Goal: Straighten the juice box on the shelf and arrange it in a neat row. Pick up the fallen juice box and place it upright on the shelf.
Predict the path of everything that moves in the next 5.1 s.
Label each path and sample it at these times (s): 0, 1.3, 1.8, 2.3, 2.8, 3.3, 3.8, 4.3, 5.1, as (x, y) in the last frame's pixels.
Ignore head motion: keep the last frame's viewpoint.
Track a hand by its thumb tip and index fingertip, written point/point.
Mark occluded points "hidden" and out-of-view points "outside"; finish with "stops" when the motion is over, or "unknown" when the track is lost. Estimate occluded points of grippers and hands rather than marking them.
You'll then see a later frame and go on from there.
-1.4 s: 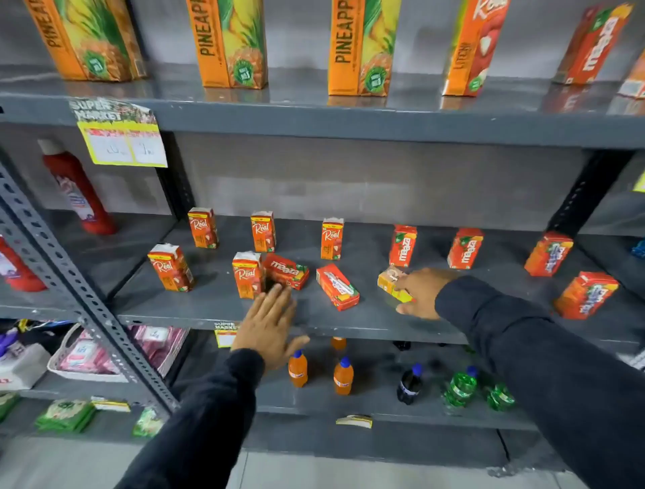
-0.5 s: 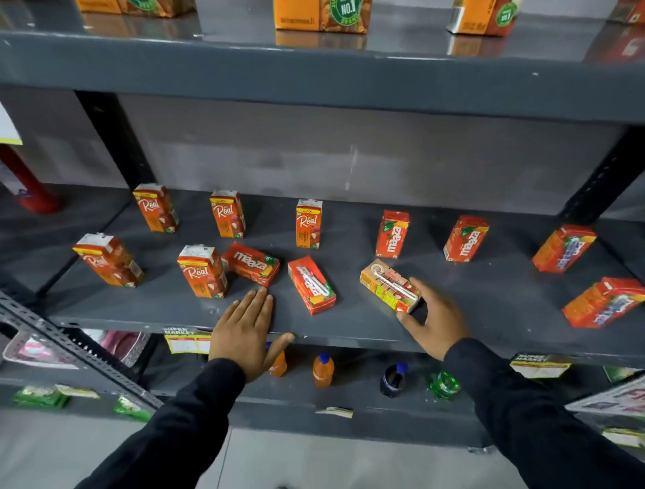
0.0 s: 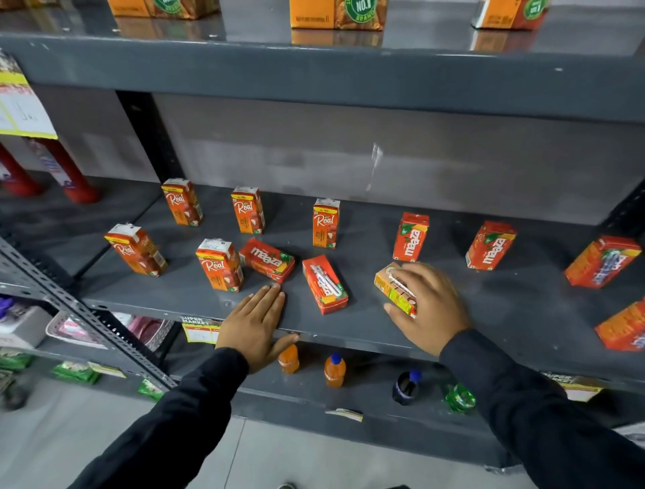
red Maaza juice box: (324, 283) (358, 294) (384, 302) (524, 290) (515, 302) (520, 296) stops
right hand: (388, 306)/(396, 273) (385, 263)/(376, 259) (393, 270)/(402, 261) (518, 280)/(517, 260) (517, 296)/(511, 270) (416, 288)/(413, 258) (408, 323)/(417, 289) (415, 287)/(419, 272) (392, 292)/(387, 255)

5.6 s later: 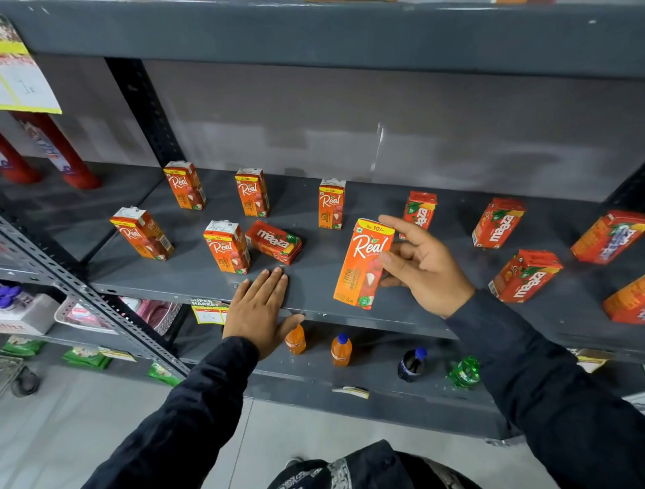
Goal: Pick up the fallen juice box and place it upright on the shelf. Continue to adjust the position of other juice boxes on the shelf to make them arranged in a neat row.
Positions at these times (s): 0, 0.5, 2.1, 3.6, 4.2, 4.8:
orange Real juice box: (364, 263) (327, 251) (315, 251) stops
red Maaza juice box: (274, 241) (274, 241) (261, 220) (419, 262) stops
right hand: (380, 257)/(378, 221) (333, 257)/(323, 226) (246, 214)/(276, 201) (421, 258)/(428, 233) (412, 274)/(419, 231) (411, 292)/(417, 261)

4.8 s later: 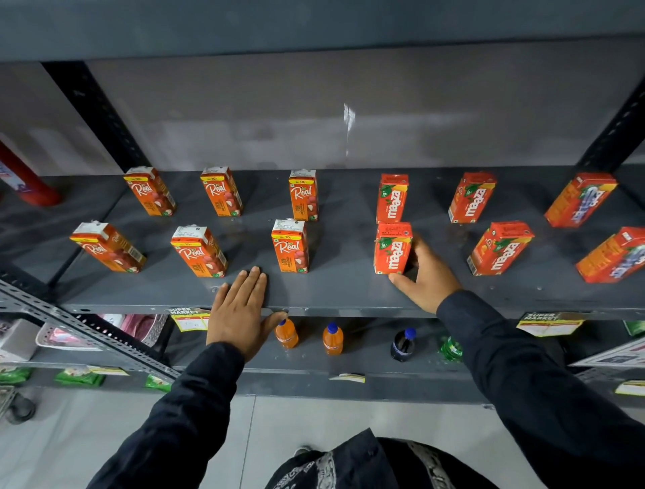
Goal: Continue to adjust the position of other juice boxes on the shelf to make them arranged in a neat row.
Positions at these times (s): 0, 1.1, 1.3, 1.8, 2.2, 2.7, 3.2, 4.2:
left hand: (285, 311)/(260, 277) (287, 309)/(261, 276) (287, 309)/(261, 276) (286, 310)/(260, 276) (286, 310)/(259, 276) (287, 310)/(260, 276) (288, 310)/(260, 278) (267, 309)/(238, 277)
right hand: (391, 277)/(394, 245) (384, 225)/(393, 212) (393, 208)/(401, 212) (396, 283)/(399, 244) (397, 271)/(400, 251) (455, 284)/(492, 260) (462, 270)/(494, 269) (298, 272)/(305, 256)

